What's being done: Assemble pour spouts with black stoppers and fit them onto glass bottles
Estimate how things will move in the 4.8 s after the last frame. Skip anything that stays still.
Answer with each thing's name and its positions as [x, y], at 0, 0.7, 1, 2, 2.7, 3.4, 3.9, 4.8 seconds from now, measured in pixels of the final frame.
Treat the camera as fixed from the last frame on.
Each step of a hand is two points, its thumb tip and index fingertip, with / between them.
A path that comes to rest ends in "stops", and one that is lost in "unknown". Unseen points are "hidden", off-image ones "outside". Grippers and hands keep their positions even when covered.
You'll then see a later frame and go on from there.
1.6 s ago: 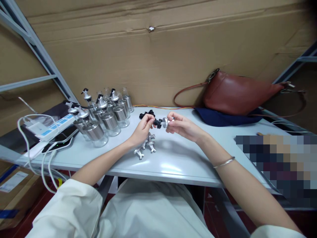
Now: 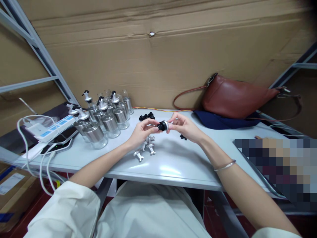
silver pour spout: [166, 125] [166, 125] [163, 125] [162, 125] [160, 131] [160, 125] [159, 126] [159, 122]
black ribbed stopper: [162, 126] [162, 127] [160, 126] [162, 129] [160, 135] [160, 128] stops
left hand: [160, 128]/[158, 125] [160, 129]/[159, 122] [161, 128]/[159, 122] [162, 132]/[161, 125] [161, 138]/[153, 128] [163, 132]/[157, 127] [161, 133]/[157, 127] [160, 132]/[159, 123]
right hand: [167, 126]/[171, 123] [168, 126]/[168, 124] [165, 124]/[162, 123] [162, 131]/[162, 125] [162, 138]/[163, 133] [161, 135]/[163, 127] [158, 135]/[164, 129] [159, 132]/[158, 126]

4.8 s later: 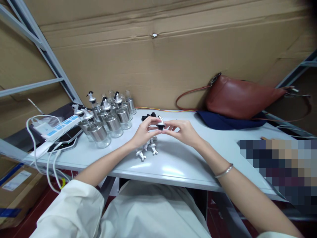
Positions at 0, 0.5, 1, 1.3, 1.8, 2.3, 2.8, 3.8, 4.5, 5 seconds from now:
black spout lever: [185, 123] [185, 123] [185, 123] [185, 123] [186, 123] [186, 123] [171, 113] [166, 118] [166, 120] [165, 121]
left hand: [162, 132]/[161, 123] [160, 131]/[164, 124] [159, 132]/[165, 125] [158, 132]/[164, 126] [162, 135]/[161, 117] [163, 136]/[163, 130] stops
right hand: [161, 132]/[160, 126] [164, 130]/[158, 128] [178, 120]/[173, 119] [191, 122]/[185, 123] [189, 125]/[189, 124] [191, 125]/[190, 125] [174, 117]/[175, 119] [169, 122]/[169, 126] [163, 132]/[165, 125] [162, 129]/[166, 131]

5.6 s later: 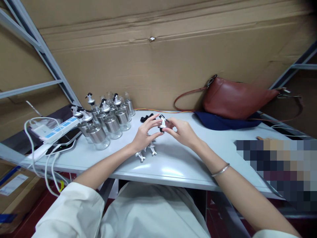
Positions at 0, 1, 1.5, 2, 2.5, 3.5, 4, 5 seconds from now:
silver pour spout: [163, 124] [159, 125] [163, 121] [172, 114] [199, 102] [182, 112] [177, 119] [140, 85]
black ribbed stopper: [162, 130] [158, 130] [163, 128] [170, 120] [192, 110] [176, 120] [173, 127] hidden
black spout lever: [162, 117] [158, 121] [162, 114] [172, 106] [202, 93] [188, 103] [181, 111] [140, 78]
glass bottle with steel sleeve: hidden hidden hidden [125, 107] [173, 114] [175, 140] [173, 143] [139, 102]
left hand: [162, 134]/[163, 123] [163, 134]/[157, 128] [128, 96]/[128, 94] [125, 99]/[126, 96] [169, 98]/[167, 90] [175, 133]/[176, 114] [173, 132]/[169, 122] [142, 93]/[143, 76]
right hand: [161, 128]/[166, 129] [161, 131]/[156, 129] [165, 125]/[160, 125] [173, 119]/[168, 117] [196, 112]/[189, 101] [176, 127]/[173, 114] [173, 128]/[171, 120] [183, 118]/[185, 108]

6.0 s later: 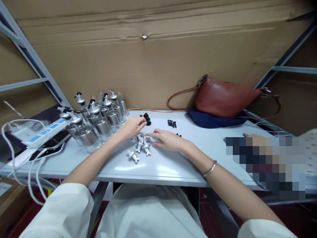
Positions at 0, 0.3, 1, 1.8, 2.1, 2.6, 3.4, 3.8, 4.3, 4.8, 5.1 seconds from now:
silver pour spout: [147, 139] [146, 142] [150, 131] [159, 131] [159, 133] [158, 131] [158, 131] [159, 131] stops
small black plug: hidden hidden hidden hidden hidden hidden [176, 132] [170, 122] [165, 127] [163, 129] [165, 127]
left hand: [146, 123]/[145, 126] [148, 131]/[147, 132] [155, 137]/[152, 130] [159, 139]/[161, 131] [160, 143]/[162, 134] [158, 141]/[162, 136] [157, 140]/[161, 135] [158, 141]/[162, 135] [160, 143]/[164, 136] stops
right hand: [153, 144]/[145, 136] [151, 144]/[147, 141] [156, 131]/[153, 132] [158, 123]/[155, 127] [158, 125]/[155, 130] [168, 116]/[166, 119] [178, 129]/[176, 132] [168, 123]/[174, 124] [164, 127]/[168, 128] [161, 128]/[165, 129] [166, 119]/[156, 124]

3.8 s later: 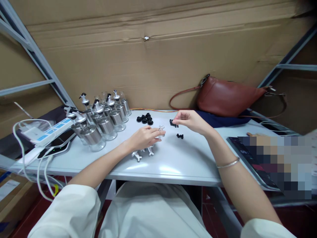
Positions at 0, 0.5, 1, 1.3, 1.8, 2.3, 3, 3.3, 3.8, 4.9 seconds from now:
silver pour spout: [161, 130] [164, 131] [163, 132] [164, 130] [164, 132] [164, 132] [162, 129] [162, 131] [163, 125] [165, 123]
small black plug: [173, 122] [168, 126] [165, 128] [168, 126] [168, 128] [167, 128] hidden hidden hidden hidden
left hand: [161, 140]/[164, 134] [163, 142]/[166, 135] [162, 142]/[166, 135] [162, 140]/[167, 134] [163, 142]/[167, 135] [162, 142]/[167, 135] [162, 140]/[164, 133] [161, 140]/[165, 134] [148, 120]/[150, 120] [150, 118]/[150, 120]
right hand: [171, 122]/[176, 123] [166, 126]/[170, 127] [164, 127]/[168, 128] [168, 118]/[159, 124] [168, 128]/[162, 128] [167, 128]/[161, 129] [162, 121]/[170, 132] [159, 126]/[166, 134] [163, 118]/[165, 126] [166, 117]/[168, 124]

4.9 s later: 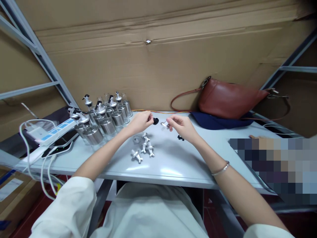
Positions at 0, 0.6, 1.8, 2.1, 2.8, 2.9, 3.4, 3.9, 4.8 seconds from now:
silver pour spout: [165, 124] [167, 122] [162, 125] [167, 124] [162, 125] [163, 125] [161, 125] [158, 125] [159, 129]
black ribbed stopper: [156, 121] [158, 123] [157, 125] [163, 124] [158, 125] [159, 125] [157, 126] [158, 128] [159, 132]
left hand: [151, 119]/[151, 122] [154, 122]/[154, 126] [156, 124]/[153, 127] [157, 127]/[159, 122] [154, 126]/[158, 123] [155, 127]/[158, 124] [155, 125]/[156, 123] [159, 129]/[157, 125] [157, 136]/[158, 128]
right hand: [166, 118]/[168, 126] [169, 116]/[171, 121] [163, 125]/[165, 124] [166, 122]/[165, 122] [163, 124]/[161, 124] [162, 124]/[160, 125] [161, 125]/[160, 122] [158, 129]/[160, 125] [161, 136]/[162, 131]

